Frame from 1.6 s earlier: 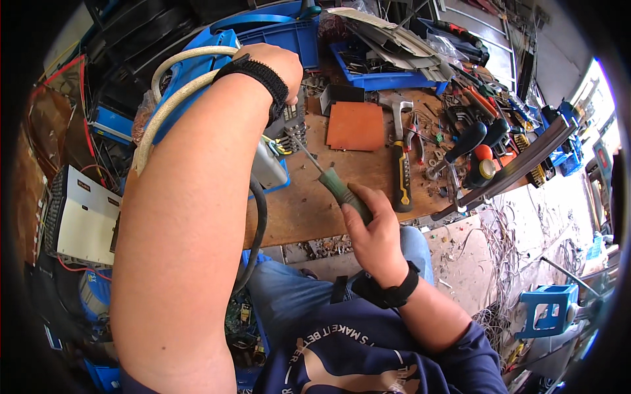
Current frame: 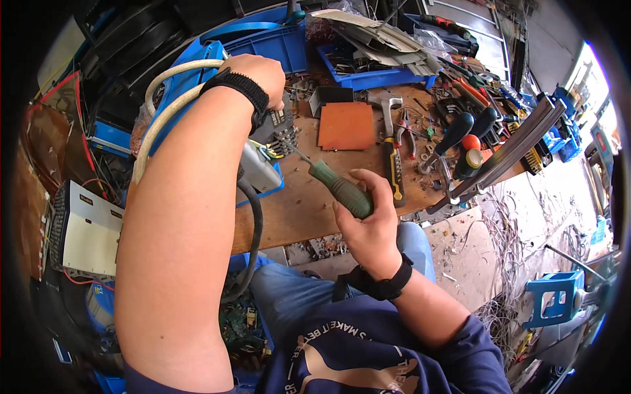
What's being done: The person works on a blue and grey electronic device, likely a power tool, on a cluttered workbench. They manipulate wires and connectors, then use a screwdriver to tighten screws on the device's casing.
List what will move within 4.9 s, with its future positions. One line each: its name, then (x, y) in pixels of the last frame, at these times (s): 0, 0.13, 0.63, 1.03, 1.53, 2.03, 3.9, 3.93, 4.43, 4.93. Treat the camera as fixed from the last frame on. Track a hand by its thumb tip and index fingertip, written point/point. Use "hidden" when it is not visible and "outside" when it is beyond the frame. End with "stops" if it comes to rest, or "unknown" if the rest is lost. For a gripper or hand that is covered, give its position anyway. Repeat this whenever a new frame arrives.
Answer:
green-handled screwdriver: (329, 177) (329, 176) (331, 178) (333, 175) (327, 176) (322, 181) (320, 183) (320, 185) (314, 188) (320, 183)
left hand: (271, 107)/(270, 83) (273, 107)/(271, 82) (271, 107)/(268, 83) (274, 105)/(269, 82) (274, 105)/(260, 87) (277, 103)/(251, 93) stops
right hand: (350, 188)/(362, 165) (360, 186)/(364, 172) (342, 194)/(363, 169) (352, 186)/(362, 170) (347, 194)/(359, 168) (335, 201)/(350, 174) (343, 189)/(332, 190) (344, 188)/(330, 191) (332, 192)/(320, 204) (330, 206)/(337, 181)

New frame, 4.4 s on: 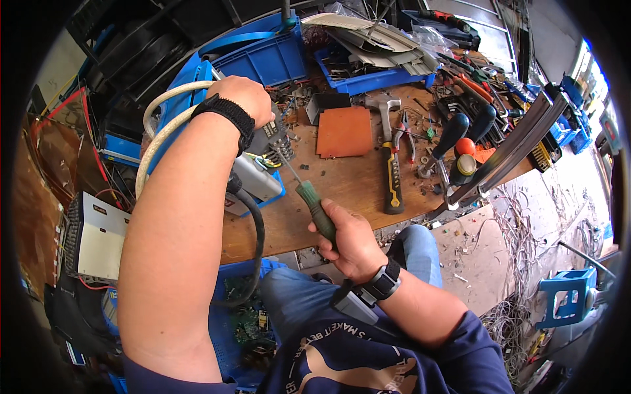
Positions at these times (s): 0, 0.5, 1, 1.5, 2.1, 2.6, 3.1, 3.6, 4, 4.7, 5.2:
green-handled screwdriver: (311, 197) (317, 192) (324, 189) (324, 183) (322, 184) (325, 185) (316, 192) (313, 193) (299, 189) (299, 189) (309, 182)
left hand: (271, 116)/(246, 108) (269, 115)/(246, 107) (280, 114)/(259, 105) (276, 114)/(254, 106) (274, 113)/(251, 106) stops
right hand: (329, 201)/(317, 213) (327, 214)/(334, 190) (349, 197)/(341, 200) (349, 194)/(343, 189) (347, 191)/(347, 183) (349, 188)/(345, 189) (327, 211)/(328, 201) (324, 215)/(331, 196) (314, 216)/(317, 196) (314, 210)/(315, 187) (319, 206)/(324, 184)

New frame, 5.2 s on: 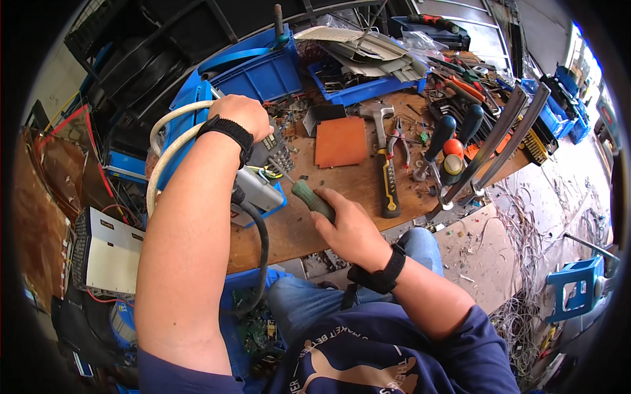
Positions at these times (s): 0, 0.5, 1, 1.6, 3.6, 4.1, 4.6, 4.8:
green-handled screwdriver: (306, 193) (298, 195) (332, 202) (318, 201) stops
right hand: (316, 215)/(320, 194) (310, 224)/(315, 203) (343, 224)/(346, 205) (330, 220)/(333, 201) (332, 211)/(329, 221) (329, 211)/(329, 223) (325, 221)/(335, 201) (327, 220)/(331, 203)

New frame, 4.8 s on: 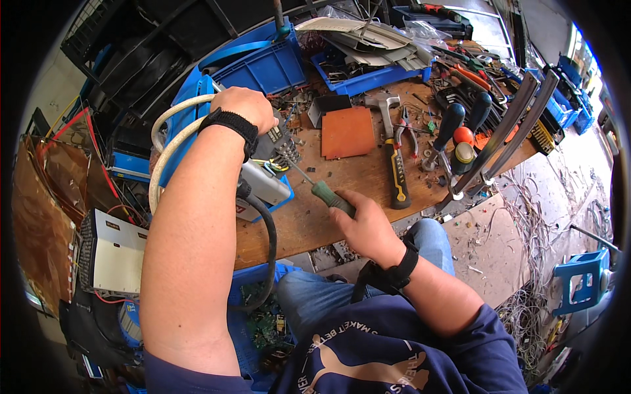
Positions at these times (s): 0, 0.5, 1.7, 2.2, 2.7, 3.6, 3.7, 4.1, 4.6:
green-handled screwdriver: (324, 193) (326, 195) (317, 187) (323, 182) (326, 178) (323, 181) (324, 182) (327, 176) (327, 174)
right hand: (335, 211)/(340, 194) (344, 200)/(333, 211) (329, 206)/(334, 173) (336, 201)/(345, 172) (340, 189)/(352, 167) (337, 193)/(353, 172) (334, 196)/(350, 173) (342, 184)/(355, 162) (342, 187)/(357, 161)

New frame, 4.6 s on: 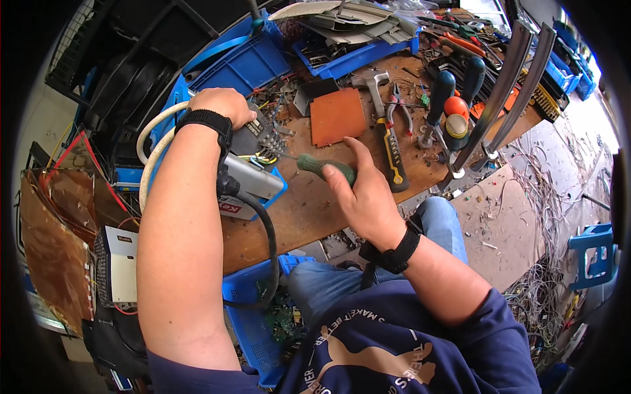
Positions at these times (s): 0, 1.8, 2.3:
right hand: (331, 177)/(345, 147) (336, 173)/(344, 157) (338, 174)/(339, 170)

